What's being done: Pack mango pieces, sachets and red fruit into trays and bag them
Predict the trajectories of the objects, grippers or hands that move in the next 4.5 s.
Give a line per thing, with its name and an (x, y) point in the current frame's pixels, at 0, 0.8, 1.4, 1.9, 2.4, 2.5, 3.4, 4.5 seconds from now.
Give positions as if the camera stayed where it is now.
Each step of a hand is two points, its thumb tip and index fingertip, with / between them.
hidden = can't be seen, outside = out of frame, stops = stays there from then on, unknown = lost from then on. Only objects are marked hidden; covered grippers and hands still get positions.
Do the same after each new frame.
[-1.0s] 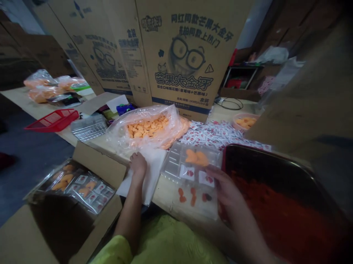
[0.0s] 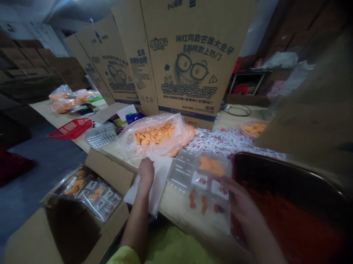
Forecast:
filled clear snack tray: (210, 189) (228, 155) (227, 149) (219, 154) (206, 160) (203, 162) (199, 176) (95, 201)
clear plastic packaging bag: (151, 182) (194, 176) (202, 170) (203, 168) (203, 165) (202, 166) (199, 176) (94, 201)
left hand: (151, 161)/(150, 162) (186, 182)/(183, 167) (189, 186)/(184, 166) (185, 174)/(180, 162) (185, 174)/(182, 165) (186, 174)/(185, 166) (196, 149)/(196, 146) (70, 188)/(73, 190)
right hand: (220, 181)/(219, 175) (244, 156)/(242, 149) (241, 154)/(241, 148) (231, 156)/(233, 150) (220, 157)/(221, 151) (218, 157)/(218, 153) (219, 155)/(221, 150) (175, 172)/(177, 160)

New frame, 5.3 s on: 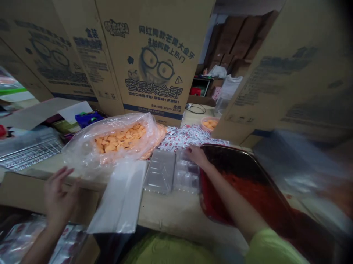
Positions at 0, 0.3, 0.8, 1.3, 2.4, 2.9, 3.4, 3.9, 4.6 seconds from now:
left hand: (88, 178)/(85, 167) (139, 189)/(146, 181) (166, 194)/(169, 173) (163, 188)/(167, 169) unknown
right hand: (185, 152)/(186, 152) (180, 161)/(180, 156) (183, 150)/(182, 149) (188, 153)/(186, 151) (188, 154)/(184, 151) (184, 154)/(184, 149) (185, 152)/(186, 146) (184, 151)/(185, 145) (184, 148)/(185, 143)

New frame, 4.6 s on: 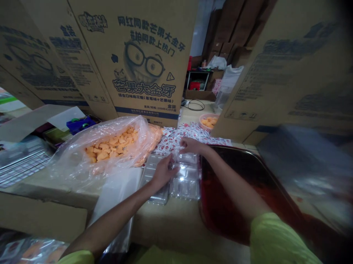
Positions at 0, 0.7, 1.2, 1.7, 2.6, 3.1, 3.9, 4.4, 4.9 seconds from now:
clear compartment tray: (185, 175) (181, 165) (180, 168) (181, 173) (177, 170) (184, 177) (171, 179) (173, 178) (179, 182)
orange mango pieces: hidden hidden hidden hidden hidden hidden hidden (96, 148) (151, 156)
left hand: (179, 168)/(174, 155) (172, 163)/(169, 160) (171, 165)/(170, 161) (170, 166)/(168, 161) (163, 168)/(159, 158) (151, 165)/(150, 158) (106, 154)/(102, 154) (100, 146)/(97, 149) (156, 157)/(154, 151)

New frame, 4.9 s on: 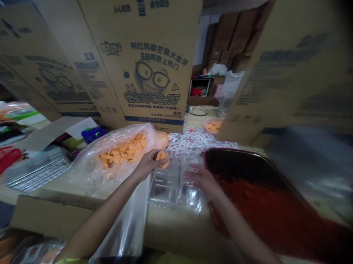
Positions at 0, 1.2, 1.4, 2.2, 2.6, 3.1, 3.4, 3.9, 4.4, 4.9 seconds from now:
clear compartment tray: (191, 183) (199, 186) (200, 187) (193, 183) (191, 195) (191, 211) (190, 208) (192, 209) (193, 208) (182, 192)
orange mango pieces: (162, 159) (196, 161) (193, 165) (187, 166) (192, 175) (195, 183) (191, 181) (196, 181) (194, 185) (184, 174)
left hand: (168, 160)/(165, 155) (189, 165)/(195, 163) (189, 163)/(195, 163) (190, 181)/(185, 167) (190, 191)/(188, 175) (189, 197)/(191, 179) (187, 190)/(188, 177) (185, 184)/(187, 177) (189, 186)/(192, 179) (175, 186)/(176, 171)
right hand: (188, 173)/(191, 166) (201, 176)/(201, 169) (201, 177)/(200, 170) (198, 172)/(205, 161) (197, 173)/(194, 172) (198, 175)/(190, 175) (202, 186)/(193, 188) (207, 179)/(198, 182) (194, 182)/(187, 181) (185, 151)/(183, 151)

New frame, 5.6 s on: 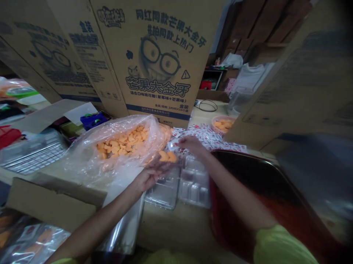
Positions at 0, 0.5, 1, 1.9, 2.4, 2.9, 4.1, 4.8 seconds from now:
clear compartment tray: (164, 176) (165, 174) (163, 176) (202, 173) (210, 176) (219, 184) (227, 190) (227, 191)
orange mango pieces: (167, 157) (166, 154) (163, 157) (197, 156) (206, 158) (214, 164) (223, 170) (224, 172)
white and red sachet: (173, 146) (162, 168) (158, 171) (192, 168) (202, 171) (209, 176) (217, 183) (219, 184)
white and red sachet: hidden hidden hidden (209, 167) (220, 172) (227, 177) (238, 186) (239, 186)
left hand: (161, 173)/(162, 155) (158, 163)/(160, 154) (156, 166)/(158, 157) (191, 163)/(189, 154) (201, 165)/(198, 158) (206, 169)/(207, 164) (218, 177)/(214, 166) (219, 178)/(216, 168)
right hand: (176, 144)/(178, 144) (176, 144)/(175, 146) (173, 143)/(173, 144) (235, 175)/(233, 169) (235, 179)/(237, 179) (257, 217)/(252, 214) (247, 217)/(242, 216) (241, 212)/(234, 197)

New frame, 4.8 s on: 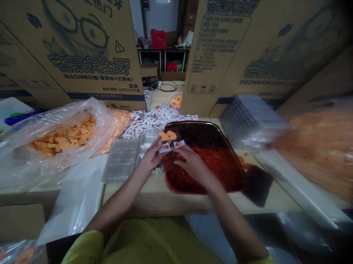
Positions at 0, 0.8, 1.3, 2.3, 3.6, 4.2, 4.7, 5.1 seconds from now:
clear compartment tray: (172, 151) (171, 148) (167, 151) (113, 190) (117, 182) (130, 169) stops
orange mango pieces: (168, 136) (165, 135) (162, 135) (112, 167) (112, 159) (127, 149) stops
white and red sachet: (165, 147) (162, 146) (159, 149) (103, 189) (106, 181) (120, 168) stops
white and red sachet: (179, 144) (177, 142) (174, 145) (124, 181) (126, 173) (139, 165) stops
red fruit pieces: hidden (173, 159) (167, 163) (112, 209) (119, 201) (130, 190) stops
clear plastic tray lid: (121, 161) (121, 161) (121, 161) (119, 152) (112, 183) (123, 172) stops
left hand: (163, 142)/(163, 136) (160, 140)/(160, 134) (156, 142)/(156, 135) (96, 182)/(105, 170) (107, 175)/(109, 159) (74, 174)/(66, 173) (65, 170)/(69, 171) (70, 171)/(71, 172)
right hand: (176, 161)/(170, 151) (203, 174)/(198, 176) (186, 155)/(182, 155) (124, 137)/(125, 135) (116, 164)/(117, 162) (135, 154)/(136, 152) unknown

